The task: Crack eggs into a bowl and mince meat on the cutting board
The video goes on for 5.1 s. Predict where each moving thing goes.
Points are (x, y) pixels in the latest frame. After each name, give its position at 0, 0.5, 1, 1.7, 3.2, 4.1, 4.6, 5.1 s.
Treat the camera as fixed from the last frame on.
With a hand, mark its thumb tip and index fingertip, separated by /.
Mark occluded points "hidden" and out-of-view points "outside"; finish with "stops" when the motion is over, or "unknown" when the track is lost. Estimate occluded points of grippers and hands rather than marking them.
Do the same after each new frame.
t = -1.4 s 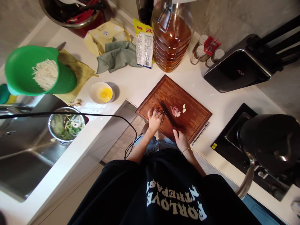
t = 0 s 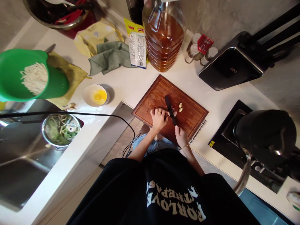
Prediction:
black cleaver knife: (170, 110) (176, 109) (168, 112) (172, 115) (171, 119) stops
piece of reddish meat: (164, 114) (161, 110) (157, 117) (164, 118) (164, 118) (165, 119) (165, 118) (164, 117)
left hand: (168, 116)/(167, 113) (162, 109)/(163, 107) (159, 118)/(156, 115) (166, 118)/(165, 115) (166, 121)/(164, 118) (167, 124)/(167, 123) (167, 122)/(167, 121) (167, 120)/(166, 119)
right hand: (176, 126)/(174, 130) (181, 126)/(177, 129) (175, 129)/(172, 133) (178, 132)/(176, 136) (177, 135)/(175, 136) (178, 137)/(178, 139) (179, 135)/(178, 137) (179, 135)/(178, 137)

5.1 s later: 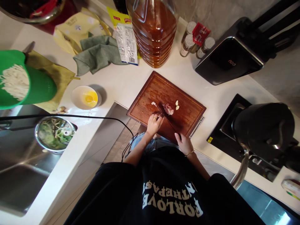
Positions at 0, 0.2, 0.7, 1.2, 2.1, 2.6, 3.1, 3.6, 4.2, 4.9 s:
black cleaver knife: (167, 117) (166, 117) (167, 114) (167, 115) (170, 113) (169, 118) (177, 124) (165, 115) (166, 117) (172, 116)
right hand: (176, 134)/(176, 136) (175, 133)/(175, 134) (176, 129)/(175, 132) (176, 131)/(175, 133) (178, 129)/(176, 129) (177, 134)/(178, 136) (184, 139)/(183, 142) (174, 130)/(173, 130) (175, 133)/(175, 134) (181, 131)/(179, 137)

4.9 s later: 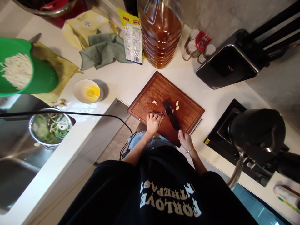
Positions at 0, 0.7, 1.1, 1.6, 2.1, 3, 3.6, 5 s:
black cleaver knife: (172, 116) (165, 119) (169, 119) (168, 119) (168, 121) (170, 118) (166, 118) (166, 118)
right hand: (180, 130)/(178, 137) (173, 134)/(174, 137) (176, 134)/(174, 136) (176, 135)/(175, 138) (175, 135)/(175, 138) (177, 133)/(174, 135) (173, 133)/(172, 133) (172, 133)/(171, 134)

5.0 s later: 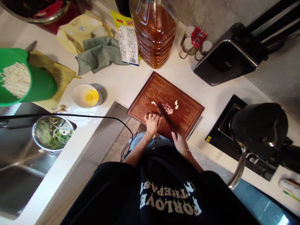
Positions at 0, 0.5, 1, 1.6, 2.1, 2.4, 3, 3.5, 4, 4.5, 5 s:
black cleaver knife: (165, 117) (167, 118) (171, 113) (171, 118) (166, 114) (167, 115) (166, 120) (166, 120) (168, 118) (166, 119) (169, 119)
right hand: (173, 133)/(172, 134) (174, 134)/(173, 134) (180, 126)/(176, 134) (179, 132)/(178, 136) (173, 127)/(172, 127) (175, 130)/(173, 132) (174, 135)/(173, 137) (174, 135)/(173, 137) (176, 132)/(174, 133) (174, 134)/(175, 136) (176, 134)/(178, 137)

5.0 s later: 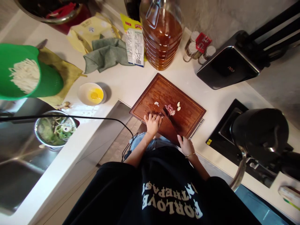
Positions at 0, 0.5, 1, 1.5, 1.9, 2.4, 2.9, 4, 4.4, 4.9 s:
black cleaver knife: (171, 121) (166, 116) (166, 116) (169, 119) (171, 120) (170, 120) (169, 115) (168, 123) (164, 118) (173, 120)
left hand: (161, 118)/(161, 118) (163, 119)/(163, 117) (163, 118)/(162, 113) (162, 119)/(163, 115) (162, 119)/(163, 114) (164, 118)/(165, 111) (159, 117)/(158, 114) (161, 119)/(160, 117) stops
right hand: (178, 136)/(179, 139) (173, 129)/(172, 128) (173, 130)/(173, 130) (177, 134)/(175, 135) (178, 135)/(176, 138) (177, 134)/(175, 136) (177, 131)/(174, 132) (176, 137)/(175, 138) (172, 134)/(173, 134) (180, 135)/(178, 139)

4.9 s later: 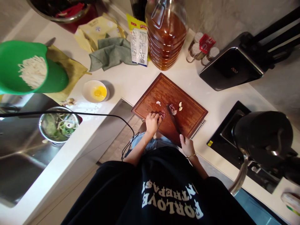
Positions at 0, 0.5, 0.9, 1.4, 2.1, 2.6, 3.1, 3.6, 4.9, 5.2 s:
black cleaver knife: (174, 120) (169, 122) (165, 117) (174, 119) (170, 122) (173, 121) (168, 122) (163, 118) (169, 118) (166, 118)
right hand: (181, 135)/(178, 139) (177, 137)/(178, 140) (174, 132)/(177, 135) (183, 134)/(181, 138) (177, 135)/(176, 138) (180, 136)/(178, 138) (176, 137)/(176, 140) (172, 133)/(174, 135) (177, 133)/(176, 135) (173, 132)/(175, 135)

